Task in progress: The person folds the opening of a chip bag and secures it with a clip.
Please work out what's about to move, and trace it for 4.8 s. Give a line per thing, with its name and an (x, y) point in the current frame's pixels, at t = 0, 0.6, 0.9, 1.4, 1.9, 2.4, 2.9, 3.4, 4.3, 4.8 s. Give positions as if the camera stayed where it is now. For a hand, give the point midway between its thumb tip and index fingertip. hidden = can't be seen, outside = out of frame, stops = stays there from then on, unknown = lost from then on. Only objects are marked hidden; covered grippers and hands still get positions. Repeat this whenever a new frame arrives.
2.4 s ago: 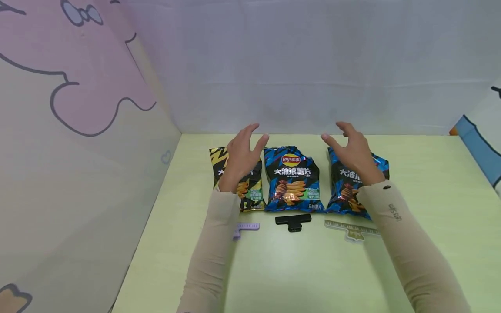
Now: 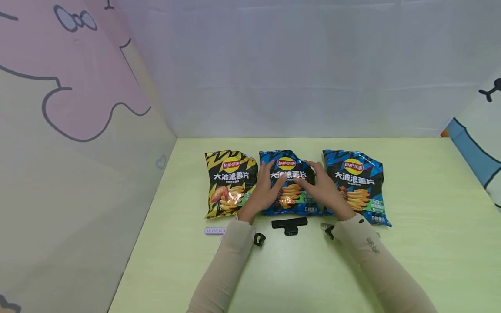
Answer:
right hand: (301, 170) (300, 173) (300, 174) (302, 173) (307, 171) (309, 166) stops

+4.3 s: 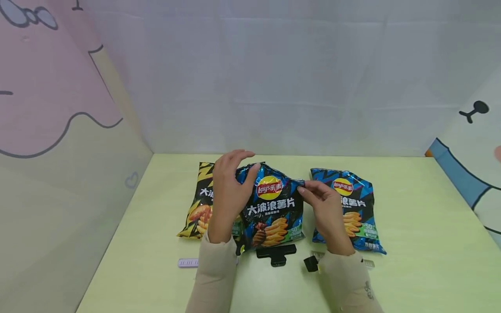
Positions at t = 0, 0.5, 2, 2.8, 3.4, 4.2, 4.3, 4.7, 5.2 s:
left hand: (255, 160) (265, 166) (262, 171) (267, 170) (263, 173) stops
right hand: (298, 187) (301, 185) (292, 186) (292, 190) (292, 190) (296, 189) (300, 188) (300, 205) (281, 253)

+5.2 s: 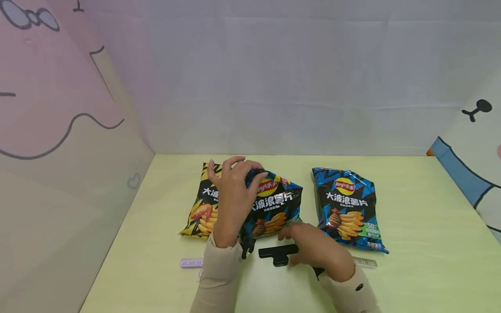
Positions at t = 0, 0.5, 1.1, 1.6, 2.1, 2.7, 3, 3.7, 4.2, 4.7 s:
black bag clip: (279, 253) (277, 254) (276, 251) (275, 248) (275, 246) (276, 239) (278, 228) (285, 213) (289, 203) (295, 189)
right hand: (282, 253) (280, 260) (278, 250) (283, 245) (275, 246) (277, 238) (275, 230) (279, 213) (291, 206) (301, 196)

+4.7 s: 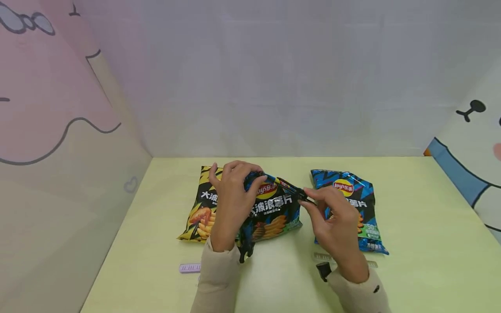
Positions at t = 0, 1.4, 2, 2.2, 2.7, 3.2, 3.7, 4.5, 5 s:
left hand: (263, 173) (265, 177) (269, 181) (271, 181) (270, 179) (271, 178) (274, 179) (272, 177) (259, 165)
right hand: (300, 198) (297, 192) (301, 195) (300, 195) (300, 191) (300, 188) (299, 187) (296, 195) (298, 197)

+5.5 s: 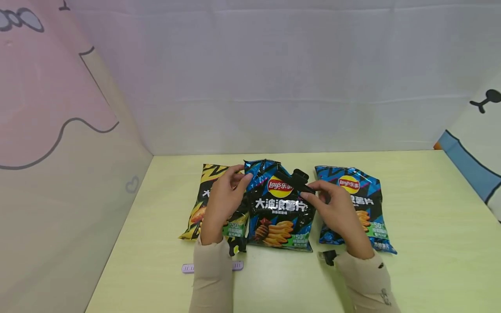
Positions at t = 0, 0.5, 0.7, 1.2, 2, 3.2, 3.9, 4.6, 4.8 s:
left hand: (247, 171) (251, 175) (251, 174) (252, 174) (255, 174) (257, 175) (257, 176) (278, 179) (297, 183)
right hand: (303, 192) (304, 187) (306, 187) (306, 187) (306, 186) (306, 187) (305, 189) (317, 184) (332, 184)

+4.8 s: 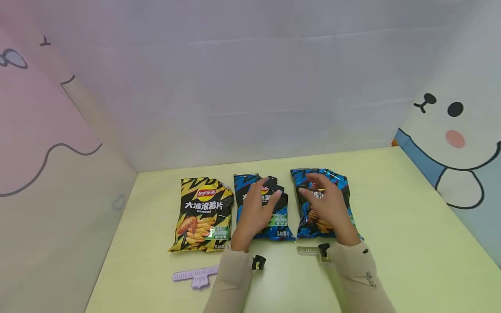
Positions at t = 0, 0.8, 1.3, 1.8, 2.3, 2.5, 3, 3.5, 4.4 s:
blue Lay's chip bag: (323, 203) (323, 203) (323, 203) (323, 203) (322, 202) (321, 201) (321, 200) (325, 197) (327, 193)
left hand: (274, 184) (307, 193) (308, 196) (302, 198) (306, 200) (306, 200) (308, 200) (311, 198) (312, 196)
right hand: (303, 183) (344, 187) (346, 193) (343, 200) (340, 203) (340, 202) (341, 201) (344, 199) (350, 197)

